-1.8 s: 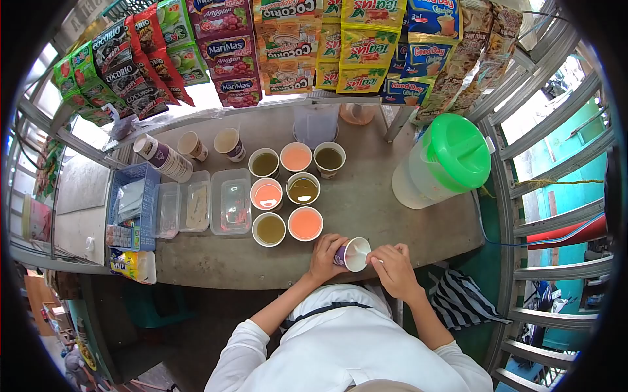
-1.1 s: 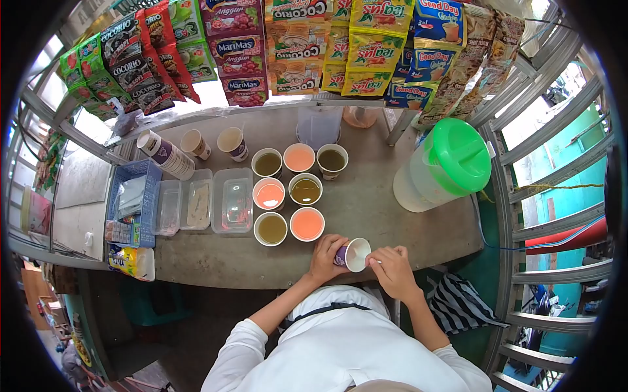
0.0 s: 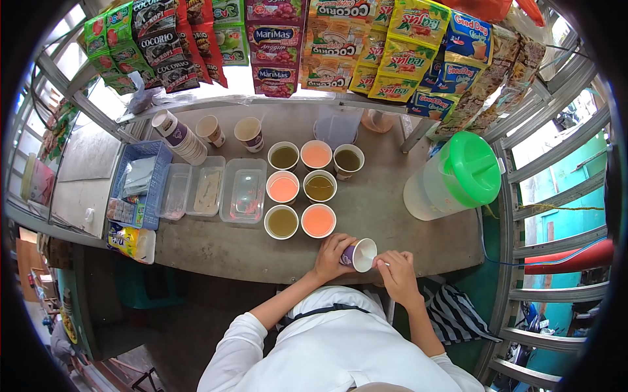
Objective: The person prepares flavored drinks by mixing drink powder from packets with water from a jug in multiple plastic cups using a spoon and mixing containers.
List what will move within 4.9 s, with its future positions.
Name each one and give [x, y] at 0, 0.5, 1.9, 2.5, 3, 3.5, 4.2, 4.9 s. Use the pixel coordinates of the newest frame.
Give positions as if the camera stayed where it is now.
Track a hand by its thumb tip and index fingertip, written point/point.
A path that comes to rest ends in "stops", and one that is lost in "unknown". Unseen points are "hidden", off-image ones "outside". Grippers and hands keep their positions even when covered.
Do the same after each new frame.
purple and white paper cup: [360, 255] [360, 256] [369, 258] [376, 265] [367, 270] [364, 274] [360, 278] [360, 279]
white plastic spoon: [371, 259] [371, 260] [383, 307] stops
clear water jug with green lid: [455, 176] [455, 176] [454, 175] [444, 203] [429, 231] [420, 240] [414, 248] hidden
left hand: [358, 266]/[354, 239] [358, 266]/[354, 239] [374, 274]/[362, 242] [379, 285]/[372, 248] [373, 289]/[364, 254] [371, 291]/[360, 258] [368, 293]/[356, 262] [368, 292]/[355, 263]
right hand: [380, 263]/[376, 266] [379, 265]/[375, 268] [497, 159]/[481, 147] [485, 181]/[460, 159] [462, 216]/[433, 194] [447, 233]/[419, 210] [432, 248]/[407, 226] unknown

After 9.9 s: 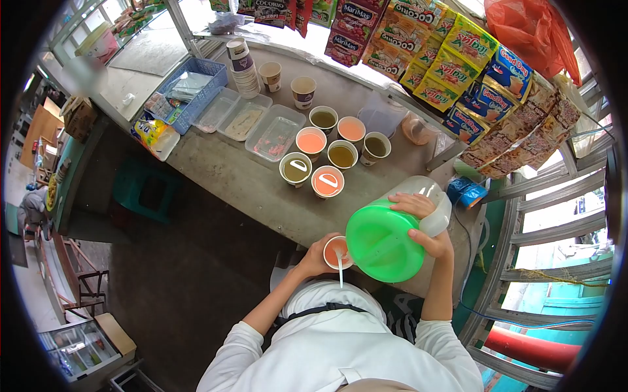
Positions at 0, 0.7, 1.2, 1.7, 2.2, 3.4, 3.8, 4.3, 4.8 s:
purple and white paper cup: [339, 253] [338, 253] [339, 253] [348, 241] [377, 215] [376, 171] stops
white plastic spoon: [341, 269] [341, 269] [341, 269] [341, 269] [341, 269] [341, 269] [410, 152] [412, 138] [409, 135]
clear water jug with green lid: [396, 232] [397, 233] [397, 233] [409, 230] [442, 215] [465, 204] stops
left hand: [344, 269]/[342, 236] [344, 269]/[341, 236] [344, 268]/[340, 236] [356, 257]/[350, 223] [379, 234]/[371, 198] [377, 189]/[357, 170] [382, 186]/[357, 171] [373, 192]/[354, 172] [372, 193]/[353, 172]

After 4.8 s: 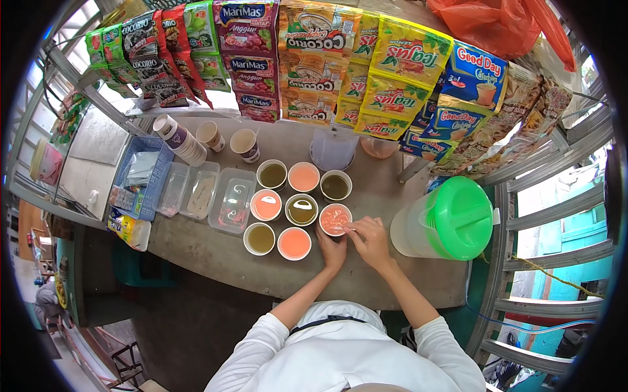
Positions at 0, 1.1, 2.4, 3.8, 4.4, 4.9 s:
left hand: [346, 231]/[321, 216] [347, 230]/[322, 215] [346, 229]/[321, 214] [342, 242]/[315, 224] [341, 262]/[326, 237] [342, 263]/[328, 237]

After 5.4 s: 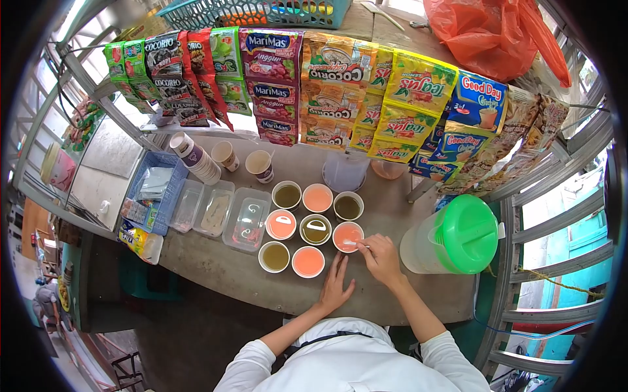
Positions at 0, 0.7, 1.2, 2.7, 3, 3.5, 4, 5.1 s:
white plastic spoon: [355, 243] [355, 243] [351, 237] [350, 238] [353, 244] [364, 244] [366, 256] [356, 251]
left hand: [354, 281]/[345, 256] [353, 281]/[345, 258] [352, 280]/[347, 261] [351, 280]/[347, 263] [351, 280]/[346, 263] [350, 281]/[346, 265] [340, 315]/[339, 306] [202, 243]/[198, 235]
right hand: [359, 247]/[361, 245] [358, 243]/[359, 243] [352, 241]/[353, 239] [352, 243]/[353, 241] [356, 245]/[357, 243] [381, 255]/[378, 252] [383, 268]/[380, 264] [367, 274]/[370, 265]

